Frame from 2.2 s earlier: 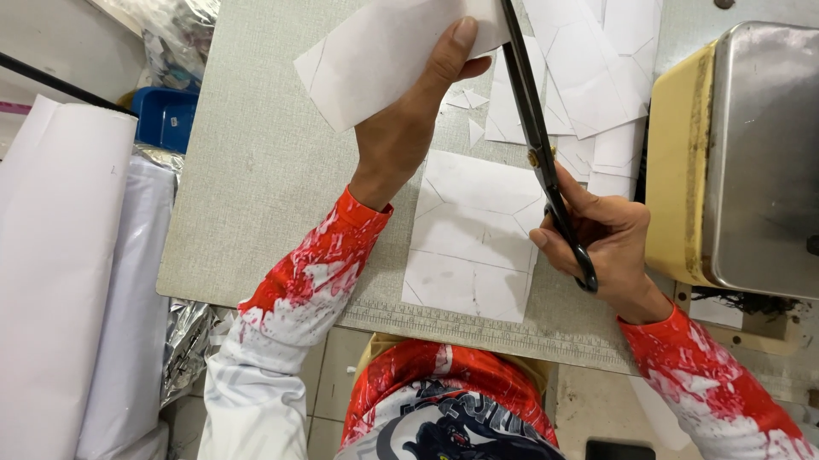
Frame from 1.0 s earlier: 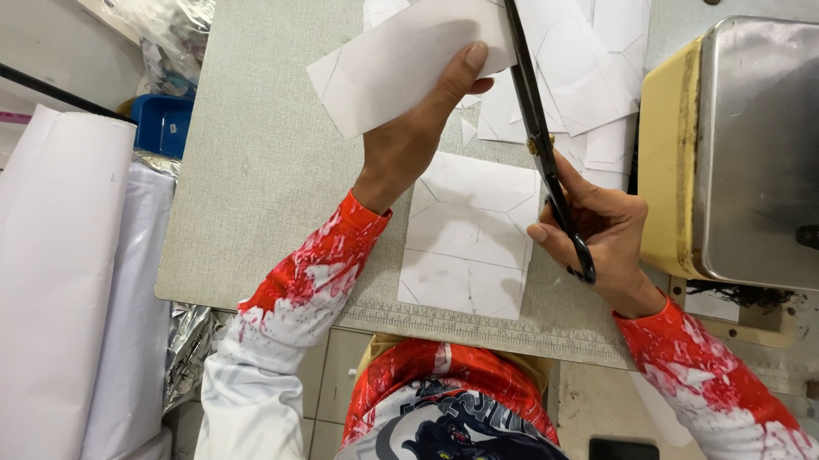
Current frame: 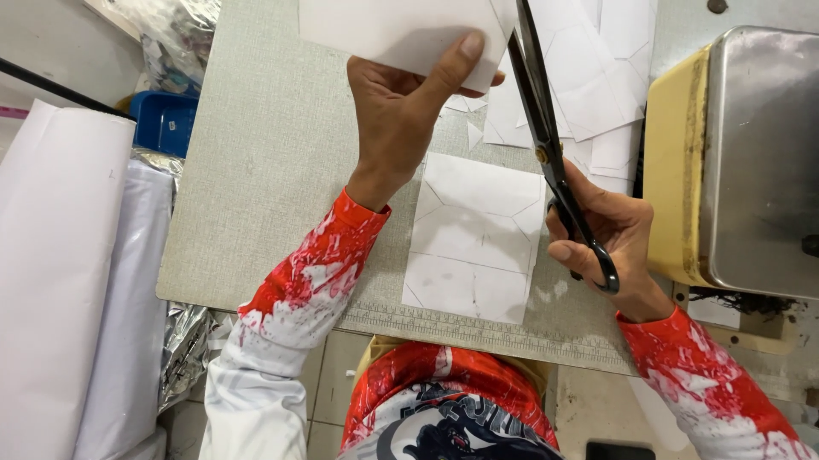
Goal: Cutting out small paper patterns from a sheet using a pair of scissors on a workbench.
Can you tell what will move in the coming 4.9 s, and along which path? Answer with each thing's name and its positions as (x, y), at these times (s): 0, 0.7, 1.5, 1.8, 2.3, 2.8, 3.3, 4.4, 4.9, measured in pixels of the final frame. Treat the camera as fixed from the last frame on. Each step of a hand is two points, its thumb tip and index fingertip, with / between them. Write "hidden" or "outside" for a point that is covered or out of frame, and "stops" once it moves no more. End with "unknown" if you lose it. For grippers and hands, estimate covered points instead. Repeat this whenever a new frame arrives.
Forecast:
white paper pattern piece: (403, 23) (414, 31) (419, 33) (418, 32) (415, 33) (412, 35) (411, 34) (467, 46) (480, 54)
left hand: (480, 50)/(478, 51) (491, 63)/(476, 73) (494, 67)/(482, 58) (495, 70)/(480, 58) (493, 67)/(478, 58) (492, 69)/(476, 71) (492, 67)/(479, 65) (518, 88)/(522, 81) (510, 103)/(503, 118)
right hand: (549, 248)/(565, 161) (550, 255)/(566, 164) (542, 250)/(564, 163) (538, 242)/(563, 163) (535, 240)/(562, 163) (536, 240)/(561, 163) (532, 234)/(557, 165) (542, 233)/(552, 161) (540, 230)/(550, 160)

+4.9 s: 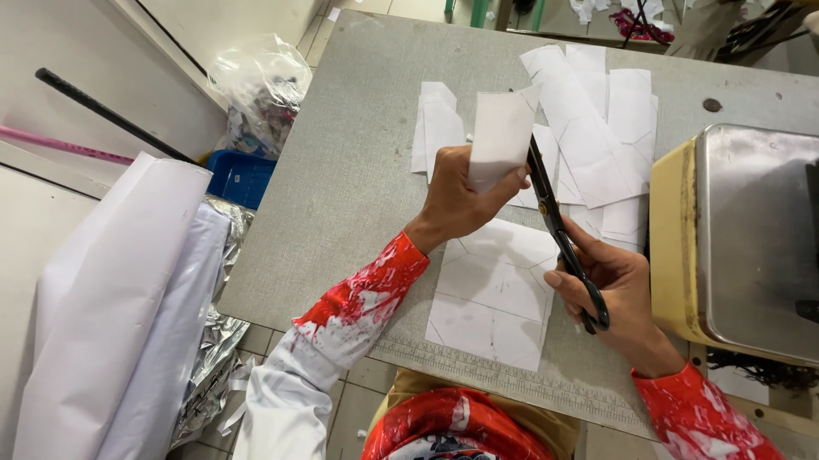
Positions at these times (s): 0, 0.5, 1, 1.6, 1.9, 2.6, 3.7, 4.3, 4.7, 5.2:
large black scissors: (548, 206) (545, 206) (576, 190) (575, 201) (562, 211) stops
white paper pattern piece: (500, 138) (499, 140) (502, 144) (496, 148) (494, 154) (502, 162) stops
left hand: (523, 174)/(517, 184) (515, 173)/(500, 191) (509, 140)/(523, 134) (514, 131)/(517, 139) (517, 141)/(518, 147) (530, 157)/(530, 157) (527, 154)/(529, 161) (528, 154)/(530, 159) (529, 155)/(531, 160) (522, 157)/(521, 158)
right hand: (551, 279)/(559, 221) (546, 278)/(555, 219) (570, 264)/(586, 205) (577, 284)/(582, 217) (566, 297)/(569, 220) (564, 295)/(570, 219) (563, 292)/(569, 220) (561, 290)/(568, 218) (562, 291)/(568, 219) (552, 284)/(570, 217)

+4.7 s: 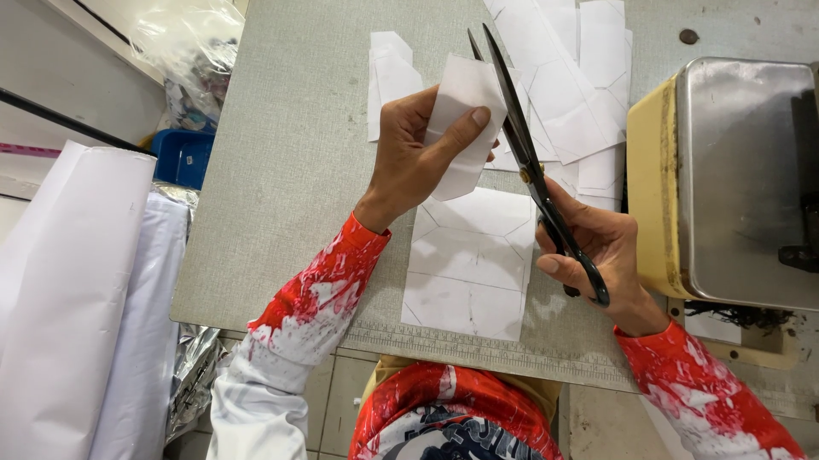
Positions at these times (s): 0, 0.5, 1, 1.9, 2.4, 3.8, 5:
large black scissors: (531, 172) (529, 173) (530, 174) (528, 177) (528, 176) (572, 142) (566, 144)
white paper pattern piece: (463, 124) (459, 124) (457, 126) (458, 131) (457, 134) (433, 114) (436, 76)
left hand: (493, 114)/(495, 120) (484, 117)/(484, 117) (484, 117)/(483, 118) (482, 117)/(480, 121) (480, 116)/(470, 129) (435, 102)/(437, 92) (487, 158)/(470, 123)
right hand: (538, 260)/(541, 181) (528, 254)/(543, 179) (526, 254)/(541, 181) (526, 253)/(540, 182) (524, 252)/(539, 182) (556, 209)/(580, 150) (550, 211)/(574, 152)

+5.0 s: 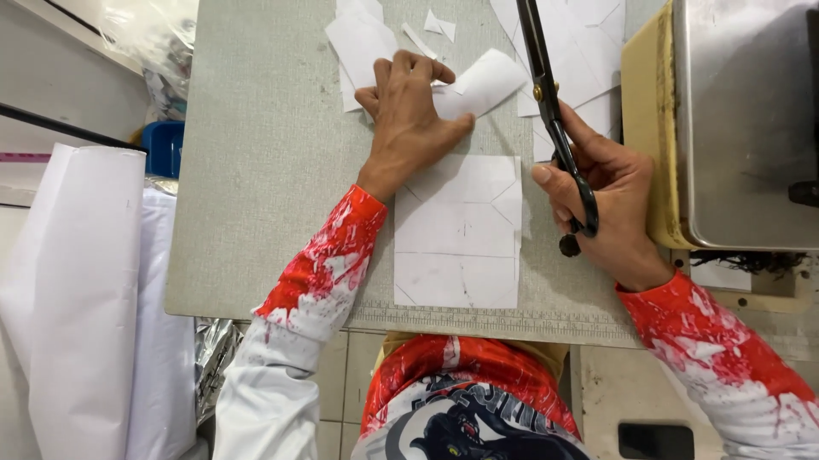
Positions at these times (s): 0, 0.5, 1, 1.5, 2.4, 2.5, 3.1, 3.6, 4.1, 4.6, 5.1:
large black scissors: (545, 92) (573, 75) (582, 74) (566, 75) (505, 129) stops
white paper pattern piece: (479, 88) (450, 112) (490, 134) (442, 53) (355, 24) (356, 26) (344, 41) (347, 50) stops
left hand: (468, 118)/(448, 81) (420, 119)/(423, 86) (480, 130)/(480, 113) (465, 72)/(465, 67) (402, 38)/(388, 30) (411, 43)/(387, 28) (411, 39)/(398, 44) (411, 44)/(400, 36) (412, 44)/(402, 46) (413, 45)/(398, 41) (413, 43)/(396, 49)
right hand: (532, 169)/(555, 100) (546, 160)/(581, 87) (542, 159)/(590, 88) (538, 166)/(579, 90) (514, 226)/(526, 135) (513, 226)/(524, 133) (511, 222)/(522, 135) (511, 222)/(522, 136) (509, 220)/(524, 137) (502, 217)/(518, 138) (504, 216)/(520, 140)

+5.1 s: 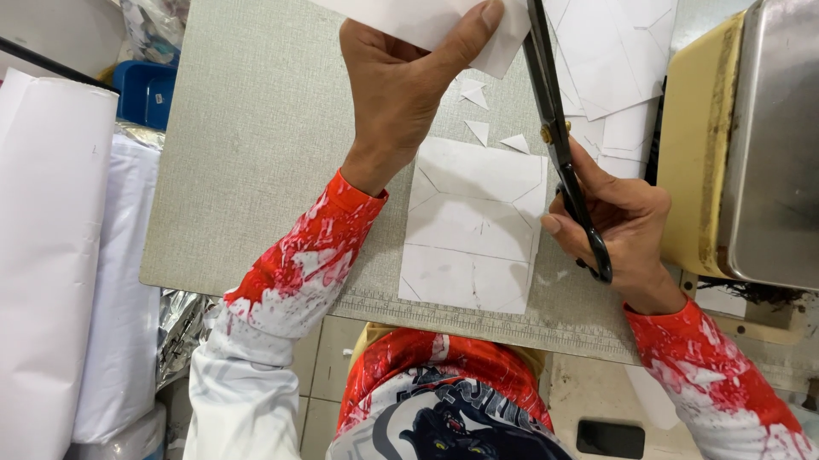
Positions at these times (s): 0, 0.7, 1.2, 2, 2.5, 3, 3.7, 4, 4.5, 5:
large black scissors: (554, 130) (552, 132) (557, 130) (582, 121) (556, 132) stops
white paper pattern piece: (425, 13) (423, 16) (422, 17) (463, 48) (459, 47) (471, 65) stops
left hand: (497, 13)/(473, 17) (495, 14)/(470, 7) (485, 8)/(460, 13) (509, 31)/(486, 26) (486, 5)/(487, 13) (504, 34)/(506, 32) (509, 30)/(499, 51) (505, 30)/(497, 49) (504, 29)/(492, 54) (504, 28)/(490, 57)
right hand: (541, 220)/(573, 141) (539, 219)/(568, 142) (541, 215)/(572, 138) (574, 225)/(596, 128) (560, 236)/(576, 141) (557, 234)/(574, 140) stops

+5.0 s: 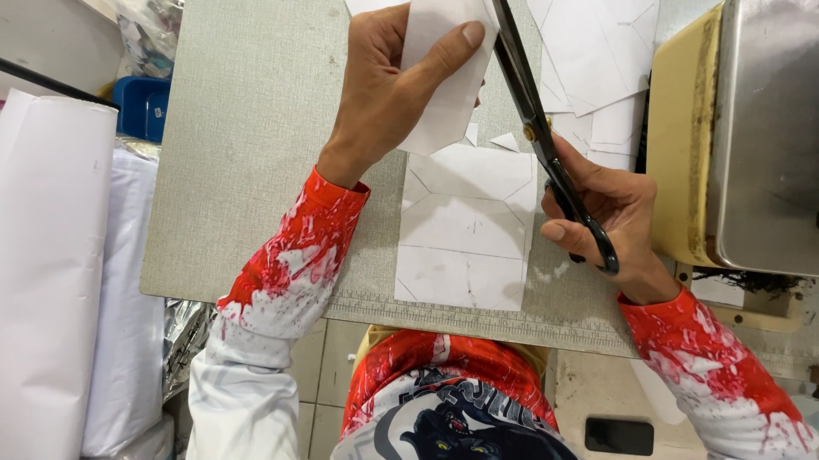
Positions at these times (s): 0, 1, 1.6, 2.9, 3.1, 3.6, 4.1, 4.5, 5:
large black scissors: (537, 130) (534, 134) (532, 134) (550, 115) (574, 94) (566, 102) (607, 84) (599, 87) (598, 91)
white paper pattern piece: (447, 66) (446, 67) (442, 69) (428, 66) (410, 56) (485, 29) (485, 29) (449, 33) (380, 4)
left hand: (479, 33)/(468, 60) (479, 34)/(460, 63) (476, 34)/(462, 59) (463, 20)/(441, 57) (432, 3)/outside outside (469, 74)/(471, 37) (435, 26)/(385, 2) (395, 43)/outside
right hand: (543, 226)/(559, 136) (530, 219)/(552, 140) (526, 217)/(546, 142) (537, 196)/(564, 120) (556, 173)/(583, 101) (553, 186)/(579, 108) (582, 164)/(612, 92) (577, 170)/(608, 96) (576, 172)/(608, 101)

